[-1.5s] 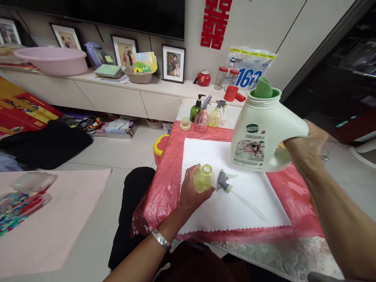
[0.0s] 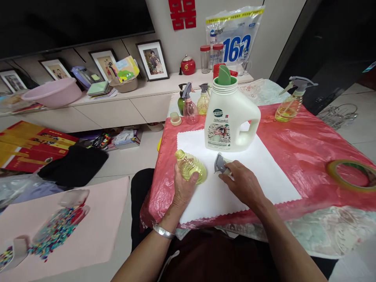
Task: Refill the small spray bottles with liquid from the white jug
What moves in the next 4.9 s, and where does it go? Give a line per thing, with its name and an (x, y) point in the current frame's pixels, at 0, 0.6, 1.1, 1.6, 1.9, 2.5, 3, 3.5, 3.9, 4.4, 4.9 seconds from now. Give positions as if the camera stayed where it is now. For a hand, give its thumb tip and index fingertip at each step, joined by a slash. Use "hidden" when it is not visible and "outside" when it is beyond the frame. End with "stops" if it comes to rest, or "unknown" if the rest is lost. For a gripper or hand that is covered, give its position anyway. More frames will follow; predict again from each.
yellow spray bottle: (192, 167) (200, 172) (200, 171) (200, 171) (199, 171) stops
grey and green spray head: (222, 164) (289, 98) (242, 104) (204, 130) (193, 149) (196, 151) (197, 151) (198, 151) (200, 153) stops
left hand: (197, 171)/(186, 159) (211, 180)/(194, 160) stops
right hand: (223, 174)/(224, 172) (265, 126)/(264, 110) (229, 134)/(231, 117) (204, 147)/(198, 136) (195, 161)/(190, 155) (195, 164)/(193, 155) (198, 162)/(191, 153) (194, 163)/(192, 155) (197, 163)/(194, 158) (193, 164)/(195, 159) (194, 163)/(196, 162)

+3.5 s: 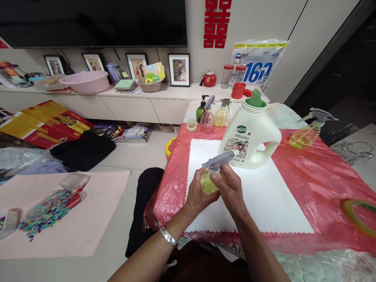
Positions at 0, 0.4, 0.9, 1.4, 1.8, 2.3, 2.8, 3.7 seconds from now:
right hand: (213, 173)/(209, 164) (215, 173)/(210, 168) (211, 173)/(211, 168) (212, 172)/(211, 172) (214, 171)/(207, 166) (212, 173)/(208, 166) (209, 172)/(210, 164) (211, 171)/(205, 162)

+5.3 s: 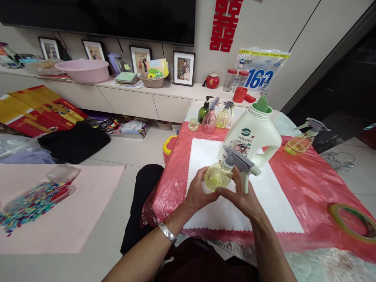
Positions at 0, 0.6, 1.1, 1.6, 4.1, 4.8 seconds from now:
yellow spray bottle: (217, 176) (260, 182) (318, 165) hidden (312, 157) (312, 157)
grey and green spray head: (239, 162) (309, 168) (358, 152) hidden (338, 142) (338, 142)
pink spray bottle: (209, 123) (209, 123) (209, 123) (209, 123) (208, 126) (216, 185)
grey and pink spray head: (214, 104) (214, 104) (214, 104) (214, 104) (210, 103) (213, 158)
left hand: (222, 191)/(211, 169) (216, 188)/(215, 173) (214, 186)/(215, 176) (215, 186)/(215, 177) (213, 110)/(208, 111) (215, 168)/(213, 160)
right hand: (218, 185)/(221, 167) (257, 184)/(264, 174) (310, 155)/(335, 158) unknown

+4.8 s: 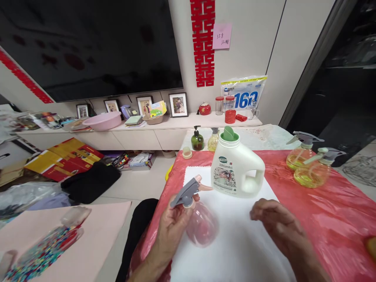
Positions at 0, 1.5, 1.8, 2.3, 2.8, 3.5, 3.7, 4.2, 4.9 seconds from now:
pink spray bottle: (201, 223) (233, 238) (237, 240) (231, 233) (236, 247) (234, 228) (240, 227) (240, 226) (234, 215)
grey and pink spray head: (188, 193) (199, 215) (204, 219) (199, 211) (203, 220) (164, 161) (173, 156) (196, 167) (197, 173)
left hand: (192, 204)/(193, 194) (216, 235)/(208, 208) (210, 236)/(216, 210) (215, 229)/(208, 205) (221, 242)/(216, 215) (170, 162)/(170, 159) (181, 160)/(179, 159) (204, 174)/(199, 175) (242, 236)/(230, 194)
right hand: (275, 224)/(261, 208) (261, 265)/(228, 209) (266, 267)/(230, 209) (253, 270)/(225, 206) (262, 278)/(226, 213) (254, 256)/(230, 204) (261, 254)/(234, 202) (264, 252)/(233, 202) (253, 242)/(232, 195)

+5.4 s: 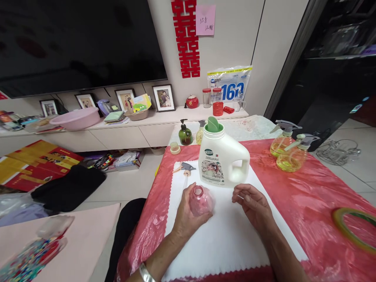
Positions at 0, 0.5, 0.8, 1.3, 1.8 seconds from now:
white detergent jug: (222, 157) (222, 157) (221, 160) (221, 162) (238, 179)
right hand: (245, 195)/(238, 188) (258, 178)/(262, 171) (242, 169)/(246, 157) (237, 160)/(239, 166) (261, 182)/(265, 179)

